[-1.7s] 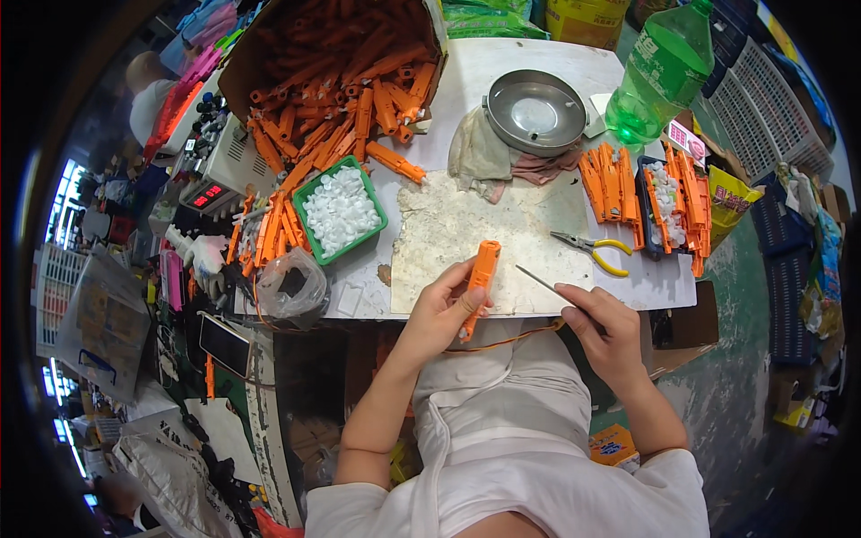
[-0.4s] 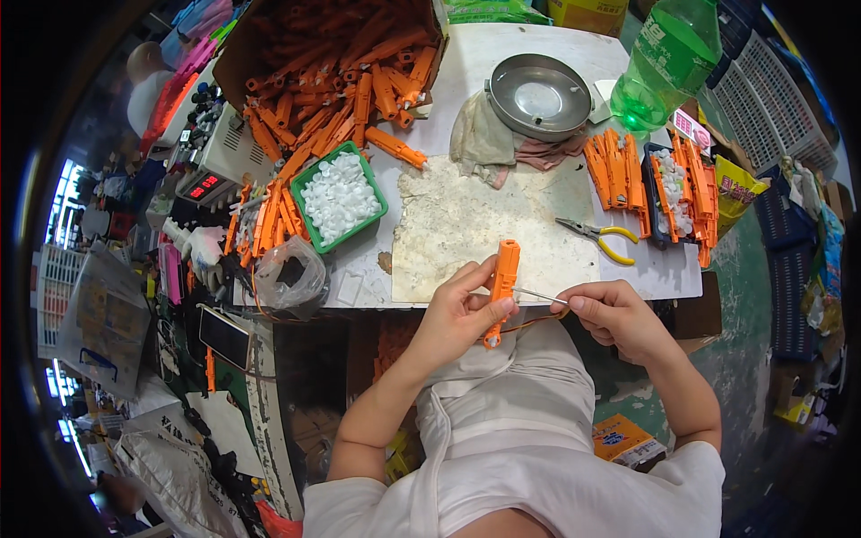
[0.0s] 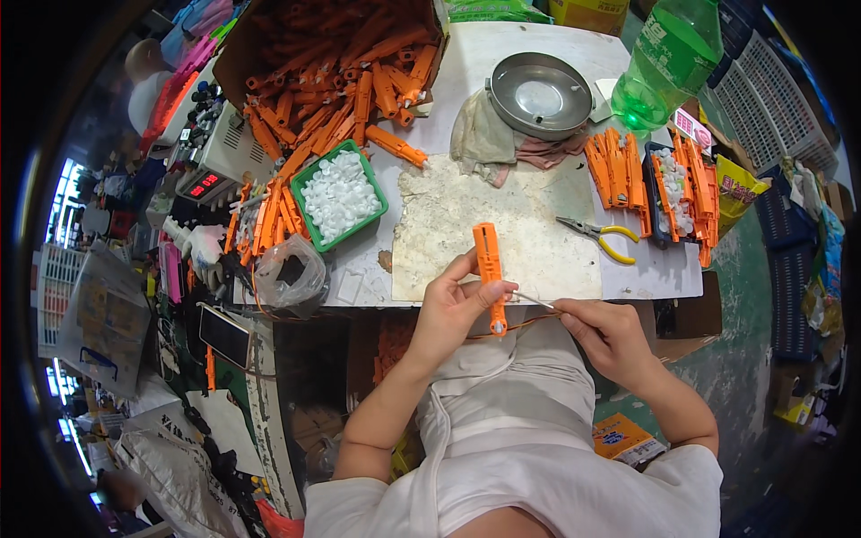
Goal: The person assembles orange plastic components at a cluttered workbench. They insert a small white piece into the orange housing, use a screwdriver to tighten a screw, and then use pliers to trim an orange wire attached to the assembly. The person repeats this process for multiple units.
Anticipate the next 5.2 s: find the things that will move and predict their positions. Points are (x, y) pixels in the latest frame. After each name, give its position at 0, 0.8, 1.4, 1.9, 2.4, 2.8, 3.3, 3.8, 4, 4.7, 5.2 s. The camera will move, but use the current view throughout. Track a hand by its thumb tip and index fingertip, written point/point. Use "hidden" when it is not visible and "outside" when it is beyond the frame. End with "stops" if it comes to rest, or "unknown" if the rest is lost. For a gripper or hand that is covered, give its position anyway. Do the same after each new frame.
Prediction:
orange plastic housing with motor: (491, 277) (486, 274) (482, 273) (467, 253) (485, 271) (495, 272) (487, 276) stops
orange plastic housing cover: (491, 274) (486, 271) (482, 270) (466, 246) (493, 247) (511, 205) stops
blue-handled screwdriver: (541, 303) (541, 312) (536, 316) (550, 184) stops
thin metal rod with white tip: hidden hidden hidden hidden hidden (520, 274) (511, 271) (502, 268) stops
left hand: (502, 284)/(491, 244) (496, 277)/(489, 246) (486, 274)/(480, 248) (468, 258)/(455, 228) (440, 273)/(418, 238) (455, 276)/(451, 255) (458, 287)/(457, 269) (434, 262)/(431, 246) (450, 276)/(446, 260) (450, 275)/(442, 249) (444, 268)/(435, 241)
right hand: (564, 321)/(556, 305) (564, 331)/(553, 311) (571, 336)/(546, 313) (509, 255)/(507, 228) (517, 269)/(512, 240) (556, 212)/(553, 203) (487, 293)/(487, 261) (517, 260)/(518, 257) (515, 256)/(516, 255) stops

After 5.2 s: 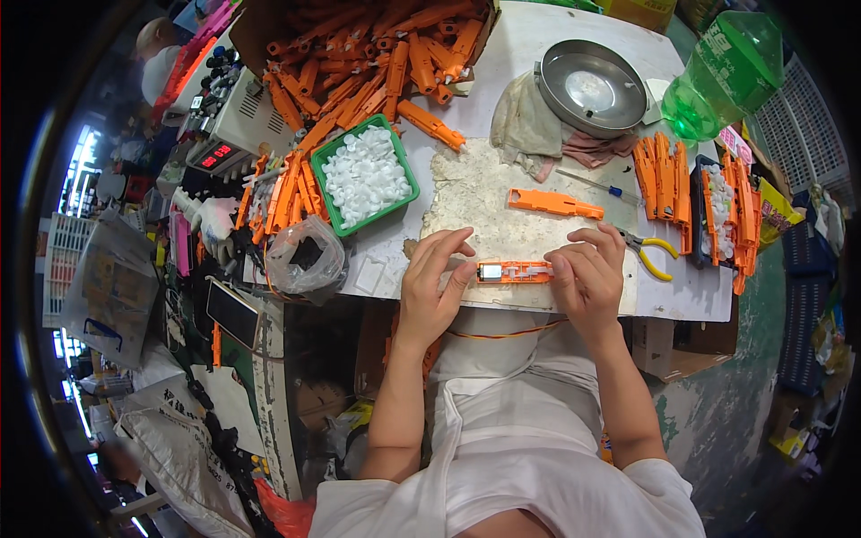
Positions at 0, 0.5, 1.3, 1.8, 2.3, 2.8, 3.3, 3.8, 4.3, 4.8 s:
small white plastic piece: hidden hidden hidden hidden (513, 270) (524, 272) (537, 285) hidden hidden hidden
thin metal rod with white tip: (538, 270) (538, 270) hidden hidden hidden hidden hidden hidden (564, 252) (569, 244)
left hand: (476, 265)/(468, 233) (481, 268)/(478, 255) (503, 275)/(508, 260) (504, 274)/(506, 260) (504, 271)/(507, 262) (513, 285)/(521, 273) (520, 291)/(534, 284) (717, 196)/(713, 185) (445, 128)/(434, 114) (391, 153)/(382, 148)
right hand: (550, 257)/(555, 258) (549, 255)/(555, 257) (514, 287)/(523, 259) (516, 286)/(524, 262) (518, 281)/(526, 263) (529, 276)/(535, 268) (561, 258)/(567, 256) (559, 254)/(567, 232) (572, 245)/(578, 247) (577, 240)/(584, 242)

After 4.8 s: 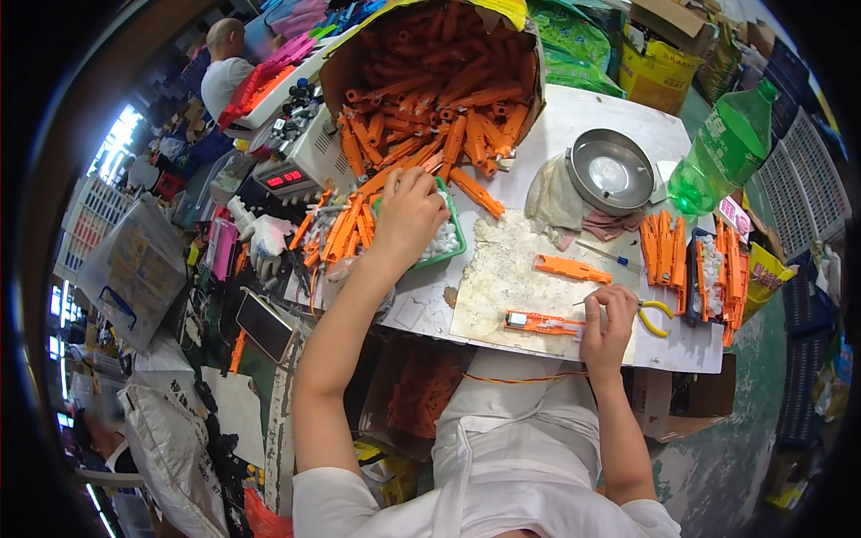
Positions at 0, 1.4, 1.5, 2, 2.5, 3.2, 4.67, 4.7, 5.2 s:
orange plastic housing cover: (573, 269) (573, 269) (573, 269) (573, 269) (573, 269) (573, 269) (573, 269) (573, 269) (548, 320)
small white plastic piece: hidden (559, 373) (559, 372) (560, 361) (552, 324) hidden (545, 323) (545, 323) hidden
thin metal rod with white tip: (581, 303) (570, 360) (566, 359) (568, 355) (563, 327) hidden (569, 329) (569, 330) hidden
left hand: (443, 211)/(437, 205) (552, 374)/(552, 363) (552, 374)/(554, 361) (551, 362)/(552, 350) (523, 341)/(522, 323) (522, 348)/(530, 324) (511, 328)/(511, 309) (511, 326)/(511, 310) (518, 341)/(512, 298)
right hand: (588, 300)/(594, 302) (568, 351)/(572, 347) (563, 357)/(567, 352) (558, 366)/(563, 344) (558, 339)/(565, 329) (538, 320)/(543, 312) (617, 310)/(624, 294) (605, 306)/(610, 288) (568, 335)/(565, 307)

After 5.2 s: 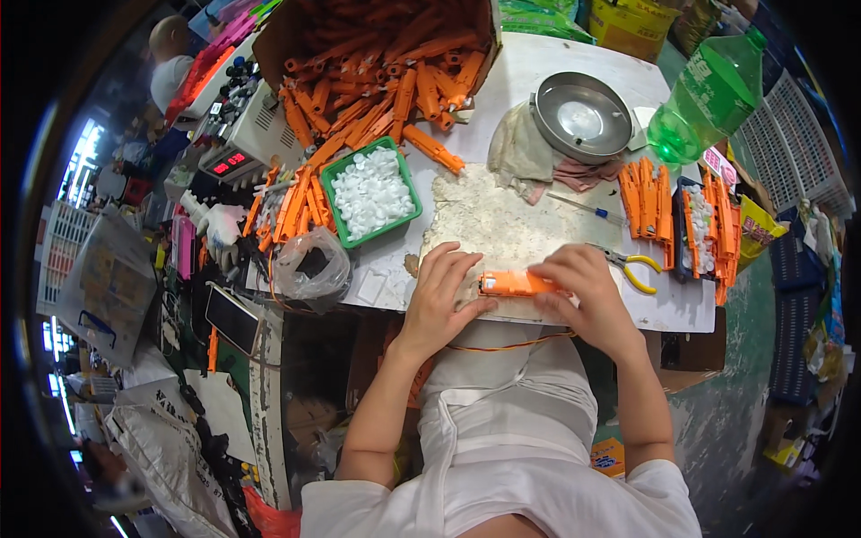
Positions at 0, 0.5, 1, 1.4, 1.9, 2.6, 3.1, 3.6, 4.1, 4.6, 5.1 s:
orange plastic housing with motor: (521, 288) (515, 289) (529, 293) (520, 290) (553, 311) (501, 310) (500, 305) (508, 305) (496, 308) (518, 303) (519, 295)
orange plastic housing cover: (522, 282) (515, 284) (528, 288) (520, 285) (553, 309) (502, 308) (501, 303) (509, 302) (497, 305) (519, 301) (520, 293)
orange wire with white plug: (578, 333) (578, 333) (578, 333) (578, 333) (578, 333) (578, 333) (569, 322) (571, 335) (575, 352) (578, 378) (549, 343)
left hand: (493, 306)/(481, 260) (493, 297)/(494, 277) (492, 298)/(495, 279) (493, 296)/(495, 274) (512, 325)/(505, 309) (496, 338)/(521, 325) (495, 332)/(518, 318) (502, 330)/(525, 318) (491, 331)/(514, 320) (529, 324)/(531, 303) (538, 316)/(528, 290)
right hand: (546, 298)/(541, 267) (543, 304)/(536, 277) (557, 291)/(580, 280) (533, 302)/(546, 272) (605, 310)/(586, 291) (628, 343)/(607, 339) (588, 299)/(579, 289) (593, 283)/(581, 268) (598, 292)/(588, 278) (553, 376)/(566, 363) (526, 338)/(550, 329)

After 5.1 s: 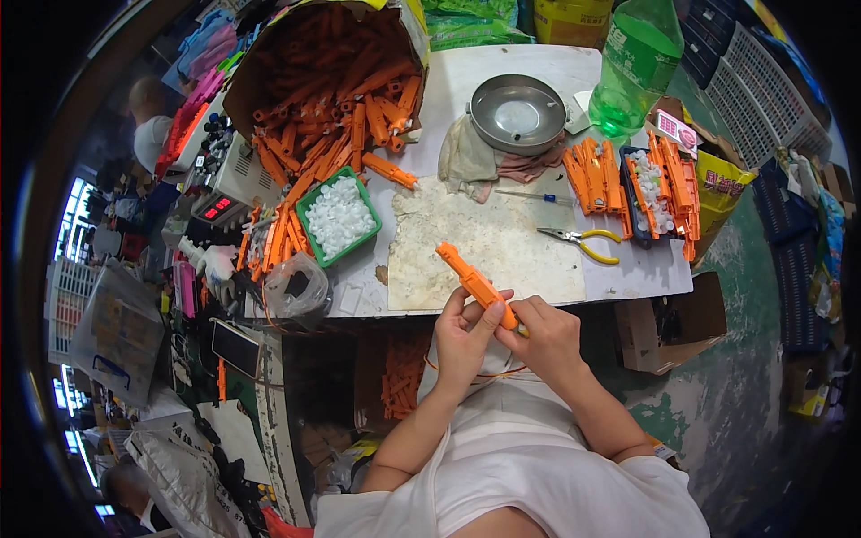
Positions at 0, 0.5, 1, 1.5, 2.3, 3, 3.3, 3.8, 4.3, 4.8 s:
orange plastic housing with motor: (478, 286) (523, 197) (538, 169) (539, 168) (541, 164) hidden hidden hidden hidden hidden
orange plastic housing cover: (478, 284) (523, 196) (538, 168) (539, 167) (541, 163) hidden hidden hidden hidden hidden
orange plastic housing with white tip: (389, 169) (389, 169) (389, 169) (389, 169) (389, 169) (389, 169) (396, 182) (408, 202) (504, 242) (509, 249)
orange wire with white plug: (519, 328) (552, 253) (557, 218) (556, 216) (556, 210) (477, 336) (542, 337) (553, 317) (545, 299) (550, 311)
left hand: (498, 302)/(487, 281) (489, 259)/(469, 230) (484, 258)/(478, 240) (485, 258)/(485, 245) (490, 257)/(490, 246) (472, 253)/(473, 239) (401, 177)/(408, 168) (398, 194)/(407, 187) (505, 254)/(501, 223) (515, 278)/(510, 240)
right hand: (495, 326)/(515, 314) (525, 241)/(543, 244) (536, 200)/(555, 213) (536, 201)/(555, 212) (539, 194)/(557, 203) (436, 362)/(449, 338) (500, 338)/(512, 337) (513, 311)/(527, 313) (508, 303)/(535, 293) (515, 312)/(535, 307)

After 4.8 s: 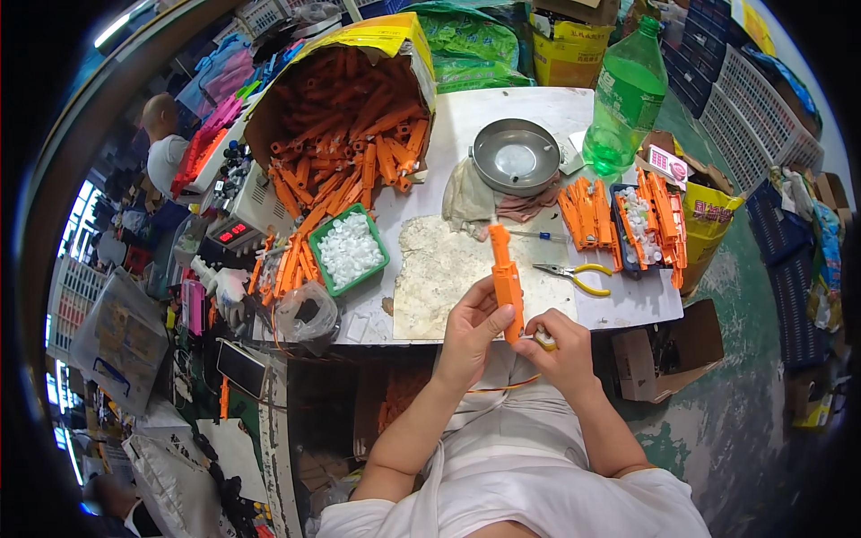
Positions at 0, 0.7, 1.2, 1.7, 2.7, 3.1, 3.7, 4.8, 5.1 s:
yellow-handled pliers: (573, 274) (573, 274) (573, 274) (573, 274) (573, 274) (573, 274) (570, 270) (497, 336) (499, 334)
orange plastic housing with white tip: (506, 282) (494, 281) (537, 206) (536, 207) (501, 242) (480, 279) (459, 283) (458, 356) (456, 355)
orange wire with white plug: (545, 340) (525, 335) (553, 254) (549, 252) (527, 294) (526, 324) (545, 346) hidden hidden
left hand: (511, 309)/(507, 275) (510, 298)/(490, 274) (496, 293)/(488, 276) (496, 295)/(498, 287) (491, 290)/(485, 270) (487, 282)/(479, 259) (469, 281)/(461, 263) (473, 346)/(491, 350) (471, 333)/(494, 345)
right hand: (511, 341)/(530, 337) (502, 329)/(523, 321) (533, 243)/(552, 254) (532, 239)/(551, 249) (504, 284)/(523, 287) (507, 325)/(516, 316) (583, 290)/(592, 285) (531, 350)/(529, 336) (527, 356)/(526, 351)

